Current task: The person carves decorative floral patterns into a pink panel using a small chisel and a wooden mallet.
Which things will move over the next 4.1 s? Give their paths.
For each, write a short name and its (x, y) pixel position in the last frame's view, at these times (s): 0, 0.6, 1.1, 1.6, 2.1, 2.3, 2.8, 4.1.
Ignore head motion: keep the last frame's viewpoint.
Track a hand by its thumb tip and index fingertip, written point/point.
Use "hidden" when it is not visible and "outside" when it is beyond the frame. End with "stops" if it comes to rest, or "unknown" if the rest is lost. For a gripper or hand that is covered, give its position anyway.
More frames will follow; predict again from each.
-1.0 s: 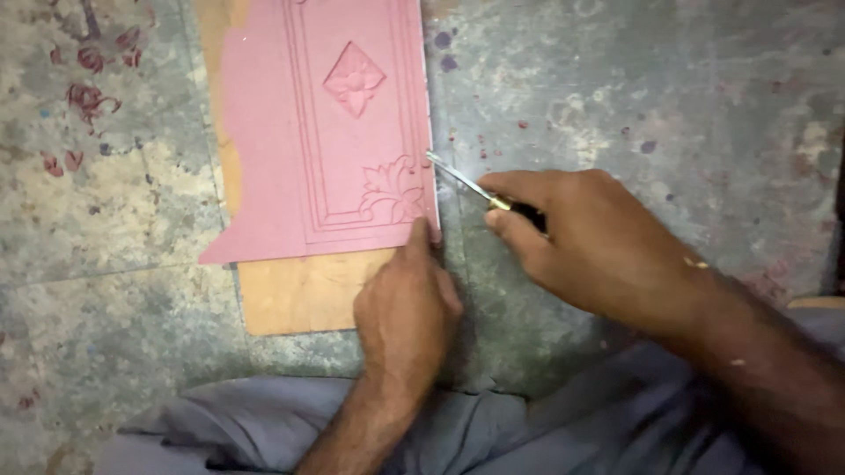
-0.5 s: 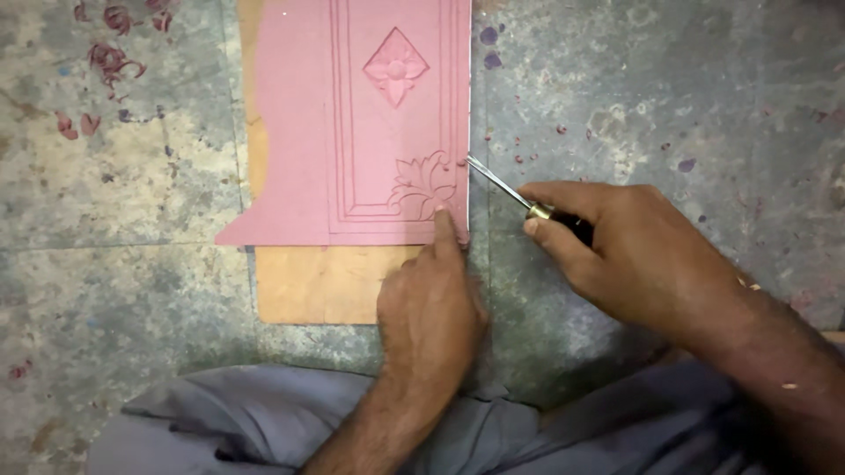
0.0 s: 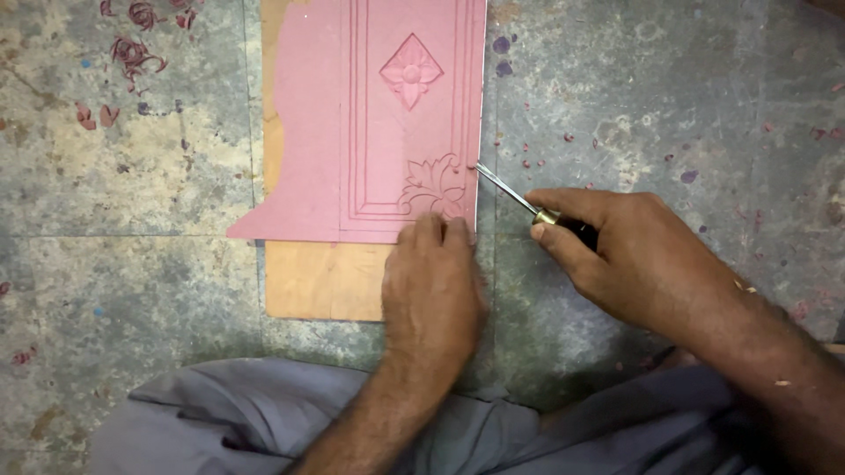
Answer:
pink carved panel on wooden backing: (379, 69) (379, 69) (379, 69) (379, 69) (369, 37) (372, 36) (322, 113) (369, 111)
small chisel with dark handle: (544, 218) (548, 190) (560, 175) (553, 170) (520, 150) (509, 143) (486, 155) (551, 277)
left hand: (465, 263)/(456, 228) (463, 256)/(455, 218) (452, 242)/(448, 230) (384, 159)/(349, 94) (298, 169)/(248, 162) (303, 186)/(259, 179) (343, 274)/(274, 258) (508, 221)/(506, 211)
right hand: (534, 233)/(532, 203) (540, 206)/(538, 172) (552, 190)/(553, 155) (535, 192)/(544, 149) (497, 166)/(498, 141) (492, 160)/(488, 134) (476, 173)/(463, 150) (538, 292)/(543, 254)

